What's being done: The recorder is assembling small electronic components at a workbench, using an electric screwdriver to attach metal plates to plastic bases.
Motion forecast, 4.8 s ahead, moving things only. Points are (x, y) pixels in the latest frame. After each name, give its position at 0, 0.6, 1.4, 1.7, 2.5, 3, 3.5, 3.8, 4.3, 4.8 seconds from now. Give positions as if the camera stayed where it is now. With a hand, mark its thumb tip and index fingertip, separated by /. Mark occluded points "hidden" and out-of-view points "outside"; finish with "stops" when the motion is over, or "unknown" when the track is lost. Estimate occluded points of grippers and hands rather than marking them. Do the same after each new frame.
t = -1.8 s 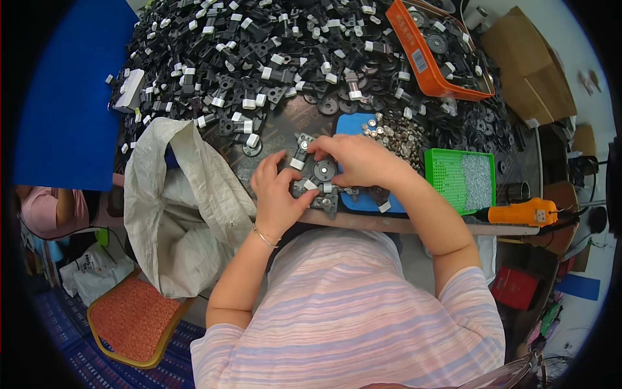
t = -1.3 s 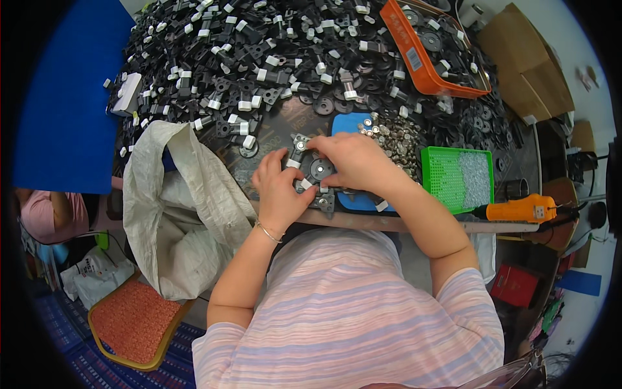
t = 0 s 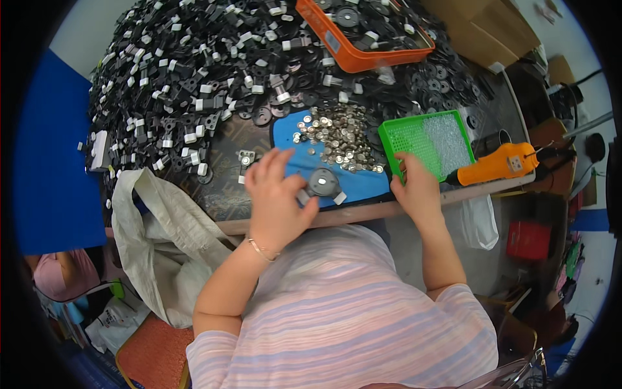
green perforated screw tray: (428, 147) (440, 140) (433, 144) stops
white-tipped base with disc fitted: (325, 184) (367, 188) (372, 188) (372, 188) (367, 189) (369, 190) (367, 190) (368, 191) (370, 190) (373, 189)
left hand: (311, 199)/(302, 190) (351, 206)/(347, 191) (294, 208)/(283, 180) (298, 205)/(288, 177) (305, 196)/(283, 178) (301, 203)/(286, 174) (302, 204)/(292, 179) (302, 201)/(291, 179) (307, 200)/(296, 180) (319, 200)/(306, 177)
right hand: (396, 178)/(397, 158) (388, 169)/(386, 162) (323, 203)/(321, 199) (314, 203)/(310, 197) (352, 184)/(353, 175) (359, 186)/(361, 177) (366, 177)/(368, 167) (364, 178)/(365, 168) (335, 200)/(332, 169) (335, 201)/(331, 175)

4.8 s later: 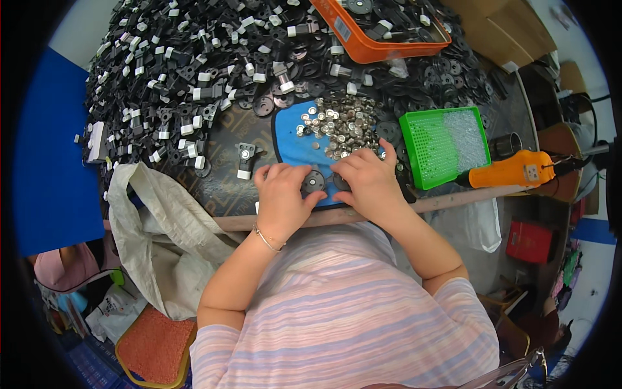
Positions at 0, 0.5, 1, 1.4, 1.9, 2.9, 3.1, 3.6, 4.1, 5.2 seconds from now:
black plastic base with white tip: (246, 159) (246, 159) (262, 152) (293, 157) (294, 157) (288, 159) (286, 160) stops
dark round disc plate: hidden hidden hidden (392, 129) (386, 126) (295, 155) stops
dark round disc plate: hidden hidden hidden hidden hidden hidden hidden (397, 146) (287, 202) (283, 200)
left hand: (322, 197)/(309, 172) (264, 172)/(241, 154) (266, 164)/(258, 152) (292, 167)/(290, 154) (294, 169)/(289, 154) (287, 171)/(282, 151) (285, 173)/(276, 149) (274, 219)/(267, 192) (281, 209)/(277, 193) (276, 210)/(272, 194)
right hand: (339, 199)/(336, 170) (390, 143)/(386, 119) (395, 145)/(393, 122) (393, 144)/(390, 120) (390, 141)/(385, 113) (314, 163)/(289, 137) (337, 144)/(320, 115) (407, 160)/(399, 136) (304, 209)/(282, 191) (297, 214)/(278, 190)

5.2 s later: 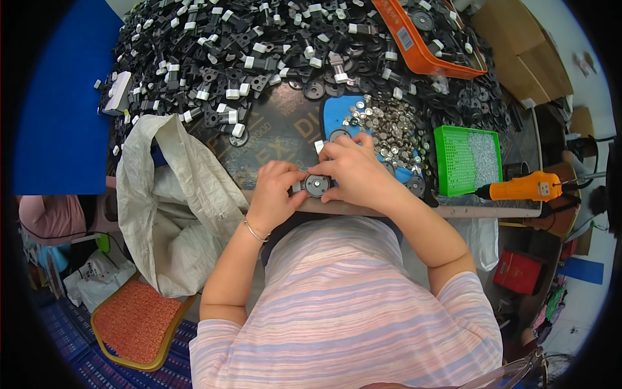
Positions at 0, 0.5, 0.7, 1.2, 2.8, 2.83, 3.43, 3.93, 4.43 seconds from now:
orange electric screwdriver: (524, 187) (524, 187) (524, 187) (524, 187) (520, 182) (520, 182) (512, 195) (500, 183) (525, 186)
left hand: (304, 195)/(304, 178) (305, 195)/(302, 179) (304, 195)/(302, 178) (297, 197)/(296, 172) (399, 199)/(409, 176) stops
right hand: (328, 201)/(314, 174) (329, 199)/(311, 173) (330, 198)/(312, 171) (425, 196)/(444, 184) (488, 165)/(500, 162) (488, 165)/(500, 162) (465, 187)/(476, 174) (451, 172)/(465, 163) (485, 190)/(490, 167)

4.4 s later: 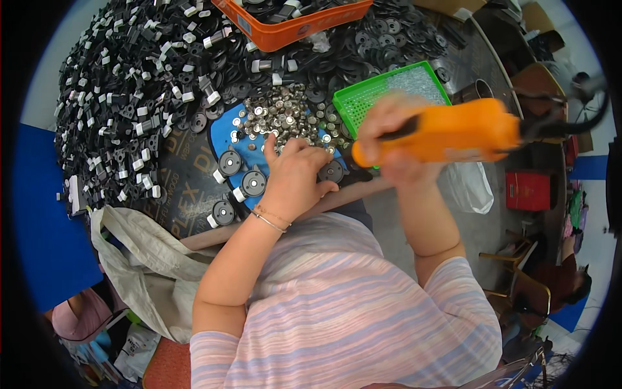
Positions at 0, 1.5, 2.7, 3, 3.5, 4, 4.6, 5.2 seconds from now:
orange electric screwdriver: (442, 133) (446, 157) (453, 146) (457, 122) (456, 125) (454, 121) (414, 159) (396, 159)
right hand: (381, 162)/(383, 122) (389, 170)/(397, 146) (409, 187)/(391, 146) (410, 121)/(425, 104) (409, 126)/(424, 109) (410, 123)/(423, 109) (350, 180)/(359, 150) (324, 187)/(332, 166)

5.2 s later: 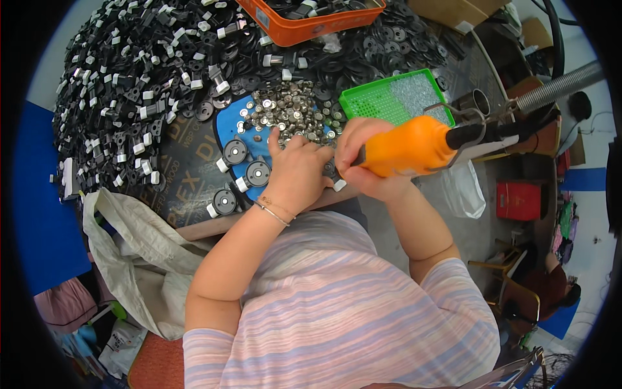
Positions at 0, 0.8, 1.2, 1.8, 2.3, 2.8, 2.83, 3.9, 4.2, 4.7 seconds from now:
orange electric screwdriver: (406, 149) (456, 123) (453, 121) (397, 129) (355, 114) (364, 107) (386, 106) (459, 102) (418, 135) (353, 144)
left hand: (327, 180)/(328, 157) (326, 186)/(330, 154) (296, 191)/(291, 150) (296, 182)/(282, 155) (296, 181)/(285, 161) stops
right hand: (334, 176)/(343, 155) (420, 118)/(430, 105) (417, 119)/(429, 106) (320, 150)/(333, 124) (291, 142)/(297, 121) (296, 155)/(300, 124) (318, 146)/(321, 114) (425, 92)/(437, 84) (353, 151)/(368, 128) (282, 170)/(290, 155)

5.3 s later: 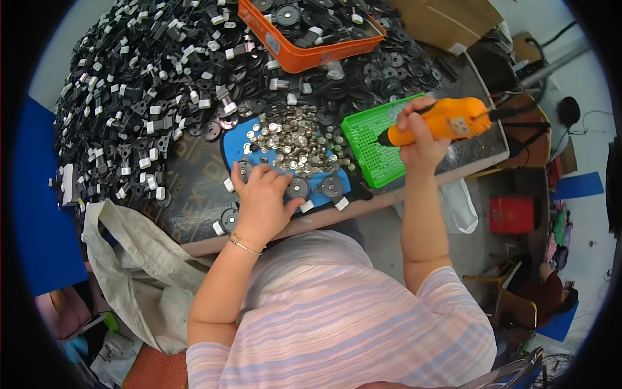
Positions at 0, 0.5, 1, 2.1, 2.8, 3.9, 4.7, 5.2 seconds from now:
orange electric screwdriver: (442, 121) (426, 118) (423, 117) (341, 151) (432, 112) (428, 107) (264, 109) (258, 106)
left hand: (298, 202)/(289, 181) (296, 203)/(287, 179) (297, 203)/(286, 180) (301, 201)/(293, 180) (297, 202)/(289, 180) (287, 200)/(272, 161) (260, 181)/(246, 159) (260, 181)/(247, 157)
right hand: (408, 119)/(417, 107) (390, 115)/(402, 104) (388, 113)/(397, 104) (282, 178)/(289, 162) (393, 109)/(407, 96) (394, 99)/(408, 91) (221, 143)/(224, 124) (220, 144)/(221, 126)

